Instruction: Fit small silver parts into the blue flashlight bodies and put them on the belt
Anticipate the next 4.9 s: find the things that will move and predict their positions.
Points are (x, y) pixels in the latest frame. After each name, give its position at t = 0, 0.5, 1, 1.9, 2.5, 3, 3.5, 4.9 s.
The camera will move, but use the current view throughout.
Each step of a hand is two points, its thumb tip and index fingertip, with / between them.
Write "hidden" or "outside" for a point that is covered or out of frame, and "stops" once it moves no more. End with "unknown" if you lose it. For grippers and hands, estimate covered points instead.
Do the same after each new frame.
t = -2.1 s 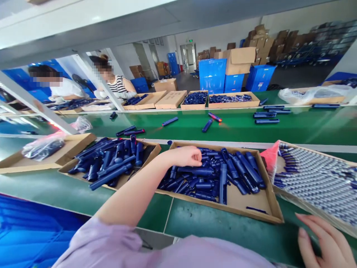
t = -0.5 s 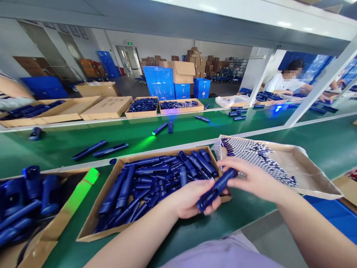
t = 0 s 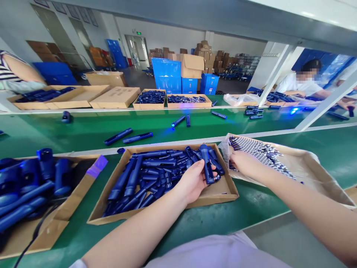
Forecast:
blue flashlight body: (207, 164) (210, 164) (210, 163) (211, 164) (212, 164) (207, 161) (210, 170) (209, 172)
left hand: (205, 161)/(210, 162) (209, 163)/(212, 162) (209, 162)/(213, 162) (210, 163)/(216, 164) (210, 164)/(215, 164) (209, 163)/(210, 163) (209, 163)/(212, 170) (208, 166)/(216, 165)
right hand: (235, 159)/(231, 162) (219, 173)/(218, 175) (221, 179)/(217, 174) (223, 177)/(217, 171) (222, 177)/(215, 172) (217, 185)/(211, 165) (234, 150)/(238, 155) (233, 156)/(229, 156)

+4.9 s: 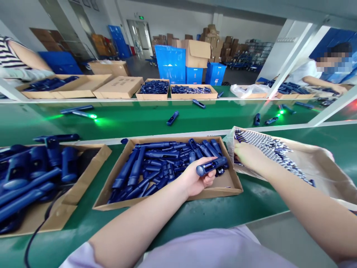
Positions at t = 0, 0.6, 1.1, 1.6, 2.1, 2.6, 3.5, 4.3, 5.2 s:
blue flashlight body: (212, 166) (210, 171) (207, 157) (167, 149) (174, 163) (176, 163) (169, 154) (177, 116) (195, 114)
blue flashlight body: (57, 138) (57, 138) (57, 138) (57, 138) (57, 138) (57, 138) (185, 131) (251, 167) (212, 171)
left hand: (211, 160)/(220, 159) (218, 162)/(222, 161) (204, 147)/(208, 151) (174, 151)/(175, 150) (184, 158)/(189, 151) (185, 161)/(190, 149) (183, 157)/(187, 161) (176, 123)/(173, 122) (219, 156)/(222, 161)
right hand: (237, 151)/(233, 150) (217, 175)/(212, 178) (229, 175)/(221, 159) (182, 185)/(182, 182) (193, 167)/(189, 166) (190, 164)/(184, 164) (190, 132)/(190, 128) (250, 176)/(244, 165) (285, 153)/(282, 156)

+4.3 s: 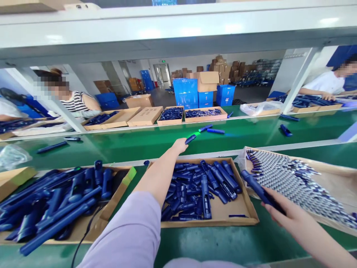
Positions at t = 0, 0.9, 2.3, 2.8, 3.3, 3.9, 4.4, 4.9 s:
blue flashlight body: (191, 138) (203, 144) stops
blue flashlight body: (262, 192) (233, 198) (214, 181) (217, 195) stops
small silver battery: hidden (315, 175) (222, 189) (223, 198) hidden hidden hidden hidden
left hand: (190, 144)/(188, 144) (230, 178)/(235, 183) (220, 173)/(221, 175) (224, 177)/(232, 186) (232, 183)/(234, 190) (230, 181)/(233, 188) (231, 182)/(235, 190) (231, 182)/(236, 191)
right hand: (266, 202)/(260, 189) (312, 175)/(309, 179) (225, 210)/(220, 197) (253, 170)/(253, 172) (232, 204)/(224, 200) (239, 210)/(228, 198) (255, 179)/(251, 175) (254, 170)/(251, 176)

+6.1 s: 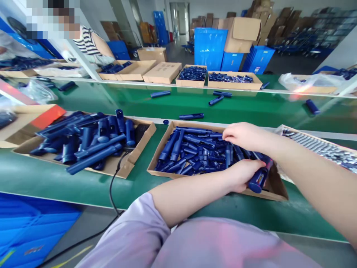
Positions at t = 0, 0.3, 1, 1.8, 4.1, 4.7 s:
blue flashlight body: (261, 175) (260, 179) (256, 157) (261, 157) (278, 110) (278, 110)
left hand: (265, 165)/(269, 168) (271, 166)/(271, 168) (263, 150)/(263, 157) (259, 149)/(266, 156) (187, 133)/(184, 131) (311, 214)/(296, 188)
right hand: (227, 139)/(225, 143) (222, 140)/(221, 144) (268, 166)/(267, 165) (267, 166)/(263, 162) unknown

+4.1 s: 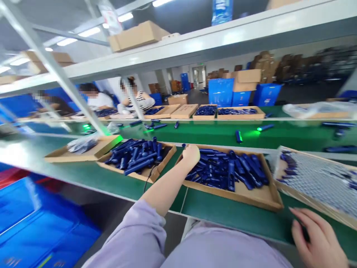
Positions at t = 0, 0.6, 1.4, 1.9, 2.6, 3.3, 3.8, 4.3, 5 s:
blue flashlight body: hidden (283, 195) (242, 163) (243, 162) (239, 157) (245, 163) (246, 162) (250, 163) (249, 163)
left hand: (199, 150)/(197, 149) (273, 196)/(266, 181) (241, 157)/(248, 161) (242, 157)/(248, 159) (241, 155)/(243, 158) (243, 154)/(253, 163) (244, 155)/(252, 162) (253, 160)/(253, 163) (247, 158)/(256, 163)

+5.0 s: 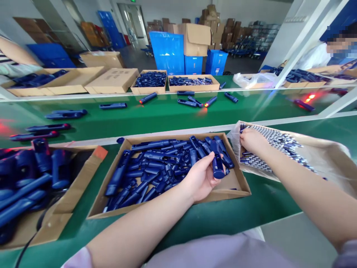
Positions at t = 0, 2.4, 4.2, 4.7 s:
blue flashlight body: (216, 159) (222, 181) (213, 145) (212, 100)
left hand: (213, 153)/(225, 157) (216, 157)/(233, 163) (212, 137)/(215, 148) (205, 115)/(204, 104)

